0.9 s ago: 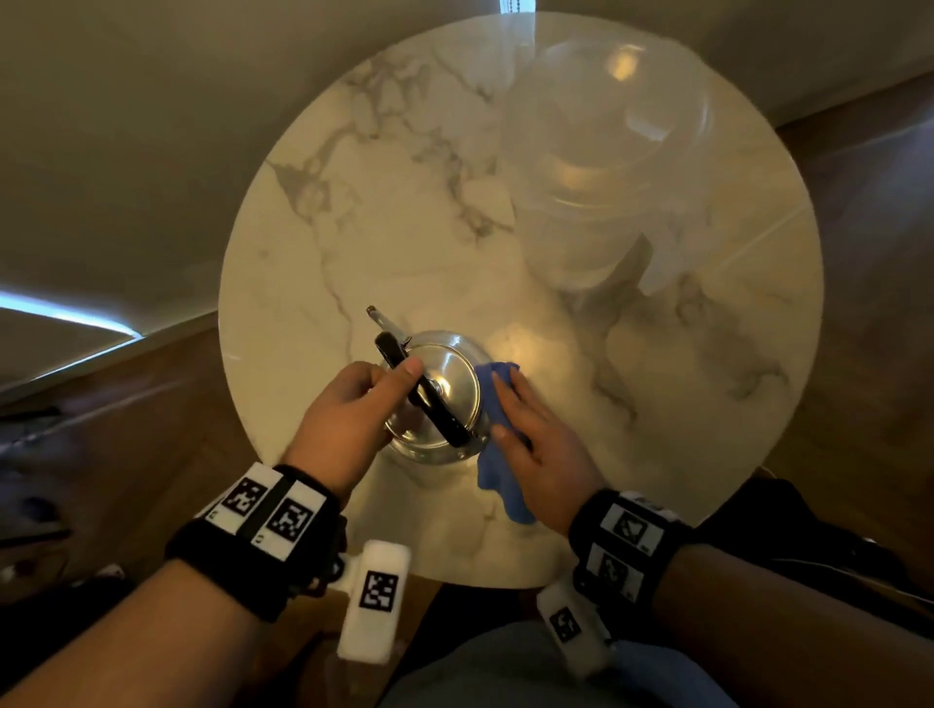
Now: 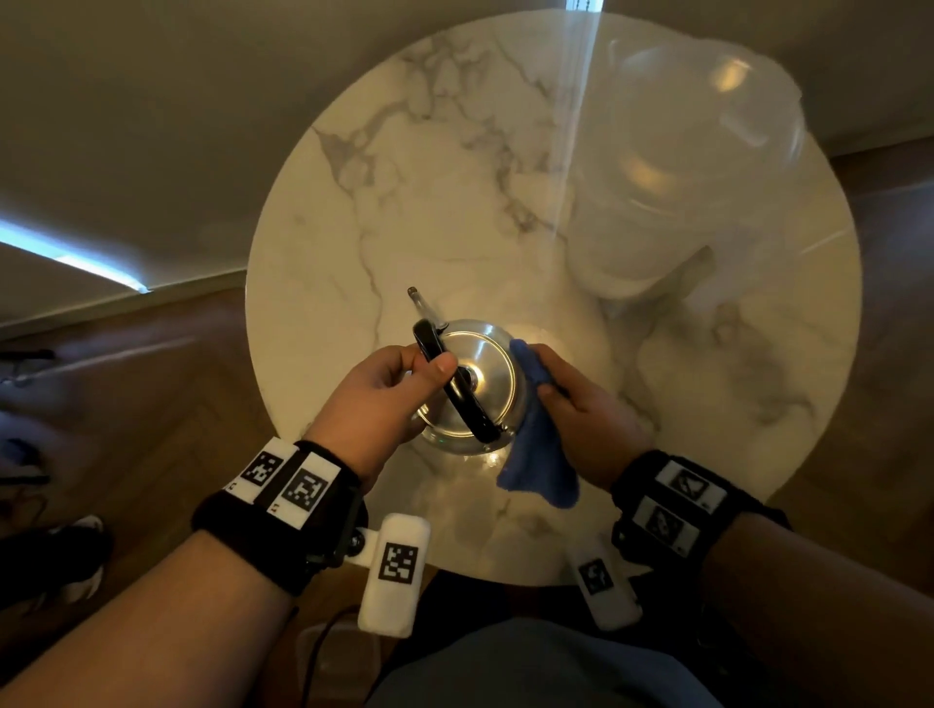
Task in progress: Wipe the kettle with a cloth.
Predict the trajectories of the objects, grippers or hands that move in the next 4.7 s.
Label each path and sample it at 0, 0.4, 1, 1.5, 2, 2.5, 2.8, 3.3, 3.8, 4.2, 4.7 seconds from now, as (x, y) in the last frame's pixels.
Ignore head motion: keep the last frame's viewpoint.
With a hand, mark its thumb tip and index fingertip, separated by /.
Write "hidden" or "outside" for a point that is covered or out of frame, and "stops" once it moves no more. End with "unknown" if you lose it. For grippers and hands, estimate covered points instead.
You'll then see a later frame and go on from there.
steel kettle with black handle: (468, 385) (472, 387) (475, 387) (475, 387) (470, 386) (469, 382) (473, 381) (477, 364) (466, 270) (476, 265) (455, 263)
blue cloth: (536, 435) (536, 385) (543, 383) (533, 372) (534, 439) (542, 476) (589, 502) (590, 454) (575, 443) (547, 435) (707, 447)
left hand: (454, 353)/(439, 376) (447, 353)/(436, 378) (451, 353)/(441, 356) (451, 354)/(436, 371) (449, 357)/(417, 385) (450, 357)/(424, 378) (444, 376)/(445, 322) (465, 349)/(472, 335) (453, 218)/(445, 213) (484, 236)/(471, 187) (683, 397)/(678, 398)
right hand: (543, 380)/(519, 342) (520, 341)/(481, 327) (514, 338)/(477, 325) (499, 326)/(469, 315) (541, 399)/(518, 353) (546, 428)/(525, 384) (587, 453)/(547, 433) (599, 407)/(567, 393) (583, 386)/(565, 369) (522, 415)/(552, 379) (724, 428)/(718, 423)

